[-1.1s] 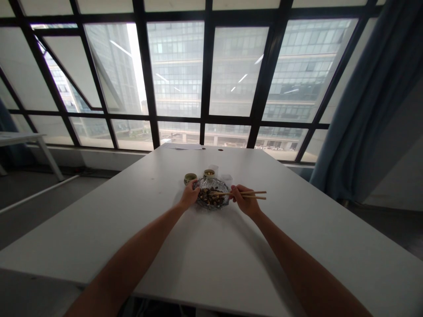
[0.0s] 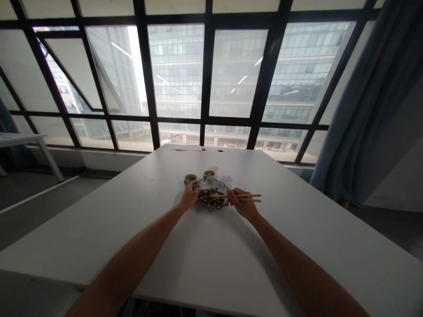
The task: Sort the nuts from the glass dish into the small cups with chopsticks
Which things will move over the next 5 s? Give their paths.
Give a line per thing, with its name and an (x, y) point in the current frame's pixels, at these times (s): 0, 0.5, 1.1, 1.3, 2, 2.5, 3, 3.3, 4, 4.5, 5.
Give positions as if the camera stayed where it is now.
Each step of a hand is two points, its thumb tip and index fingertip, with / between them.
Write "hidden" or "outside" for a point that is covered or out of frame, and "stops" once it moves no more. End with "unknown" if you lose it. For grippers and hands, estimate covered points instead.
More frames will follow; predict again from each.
pair of wooden chopsticks: (236, 196) (236, 196) (234, 197) (235, 196) (243, 190) (242, 189) (242, 191) (238, 195) (239, 195) (234, 196) (232, 195)
small green ceramic cup: (190, 180) (190, 180) (190, 180) (190, 180) (190, 180) (188, 182) (190, 178) (198, 176) (182, 178) (183, 181) (189, 181)
left hand: (198, 189)/(198, 181) (198, 189)/(197, 181) (198, 189)/(198, 181) (198, 189)/(197, 181) (195, 187)/(195, 180) (189, 190)/(188, 187) (191, 186)/(189, 184) (198, 185)/(195, 182) (184, 182)/(179, 179) (184, 185)/(181, 180) (192, 182)/(188, 183)
right hand: (227, 190)/(228, 200) (227, 189)/(228, 200) (226, 190)/(228, 201) (226, 190)/(229, 201) (241, 181)/(237, 189) (243, 179)/(240, 188) (242, 182)/(237, 189) (235, 189)/(231, 193) (233, 186)/(232, 196) (228, 189)/(231, 198) (226, 191)/(228, 199)

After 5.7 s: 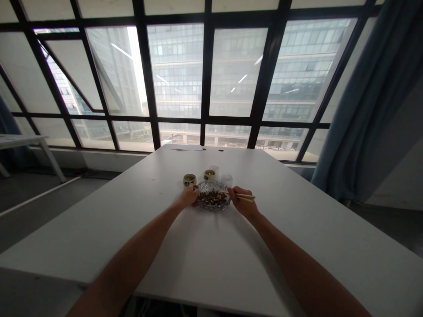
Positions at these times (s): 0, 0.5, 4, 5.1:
pair of wooden chopsticks: (234, 195) (235, 194) (231, 194) (232, 173)
right hand: (228, 187)/(233, 199) (228, 188)/(233, 199) (222, 190)/(223, 198) (227, 167)/(225, 175)

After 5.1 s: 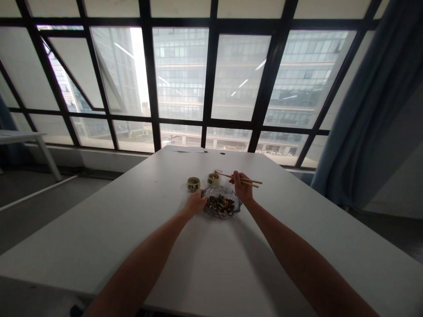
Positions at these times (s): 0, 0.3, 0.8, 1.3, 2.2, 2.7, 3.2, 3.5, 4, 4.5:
pair of wooden chopsticks: (239, 179) (243, 181) (251, 195) (250, 196) (238, 201) (240, 202) (248, 196) (249, 195) (250, 195) (242, 203)
left hand: (204, 197)/(206, 192) (204, 197)/(205, 193) (204, 197)/(206, 192) (205, 193)/(207, 193) (204, 193)/(207, 193) (204, 194)/(207, 193) (205, 194)/(207, 193) (205, 194)/(207, 193) (196, 189)/(195, 182) (193, 194)/(192, 191)
right hand: (234, 172)/(231, 180) (240, 172)/(235, 181) (247, 182)/(245, 198) (246, 184)/(242, 199) (230, 194)/(232, 204) (230, 195)/(234, 208) (243, 186)/(240, 197) (250, 184)/(245, 194) (248, 186)/(243, 195) (235, 197)/(238, 206)

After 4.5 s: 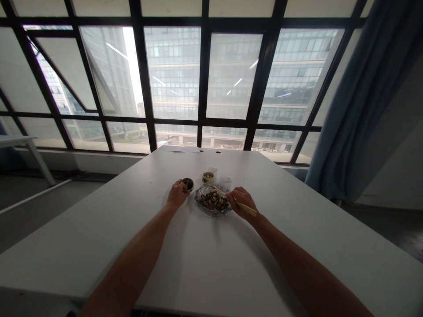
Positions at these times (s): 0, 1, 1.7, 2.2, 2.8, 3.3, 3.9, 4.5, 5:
pair of wooden chopsticks: (233, 200) (248, 189) (251, 190) (247, 192) (241, 195) (244, 194) (236, 197) (231, 198) (231, 197)
left hand: (187, 193)/(186, 190) (189, 190)/(186, 184) (189, 190)/(186, 184) (190, 187)/(186, 182) (202, 197)/(200, 192) (201, 197)/(203, 191) (202, 193)/(204, 192) (202, 193)/(204, 191) (198, 188)/(201, 190)
right hand: (226, 194)/(230, 203) (245, 182)/(242, 190) (248, 181)/(244, 189) (243, 182)/(237, 193) (235, 182)/(235, 197) (237, 180)/(239, 196) (228, 187)/(228, 201) (222, 192)/(222, 202) (222, 191)/(222, 201)

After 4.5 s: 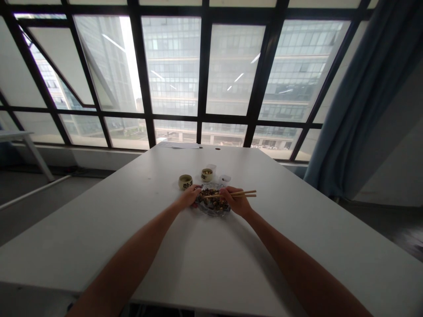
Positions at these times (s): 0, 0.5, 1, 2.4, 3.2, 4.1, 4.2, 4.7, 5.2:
pair of wooden chopsticks: (230, 195) (230, 193) (241, 186) (236, 190) (230, 196) (240, 187) (241, 186) (221, 194) (231, 192)
small green ceramic cup: (185, 181) (185, 181) (186, 182) (192, 180) (189, 183) (190, 182) (190, 182) (195, 178) (189, 181)
left hand: (201, 189)/(203, 187) (197, 184)/(200, 186) (188, 187)/(185, 182) (193, 188)/(189, 182) (191, 188)/(186, 182) (191, 188)/(186, 181) (191, 188)/(187, 181) (194, 187)/(192, 181) (192, 187)/(186, 180)
right hand: (221, 188)/(221, 198) (221, 187)/(221, 197) (244, 176)/(237, 185) (230, 181)/(225, 190) (220, 191)/(223, 202) (240, 176)/(235, 186) (239, 178)/(235, 187) (213, 190)/(212, 192) (226, 185)/(226, 194)

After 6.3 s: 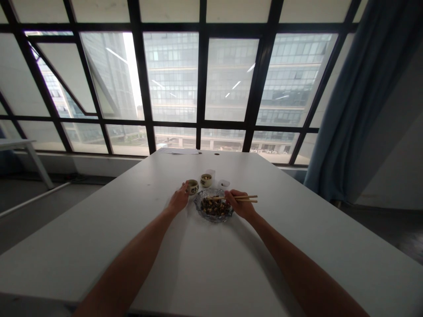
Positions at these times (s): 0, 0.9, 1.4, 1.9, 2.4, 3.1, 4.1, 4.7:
pair of wooden chopsticks: (231, 198) (234, 196) (235, 197) (242, 193) (233, 197) (241, 191) (234, 177) (239, 186)
left hand: (190, 193)/(189, 182) (198, 196)/(197, 192) (195, 192)/(193, 192) (197, 195)/(195, 193) (196, 195)/(196, 193) stops
right hand: (226, 191)/(227, 202) (223, 191)/(227, 202) (226, 187)/(228, 201) (235, 184)/(232, 195) (225, 191)/(228, 201) (241, 179)/(236, 190) (231, 168)/(227, 179) (229, 180)/(228, 190)

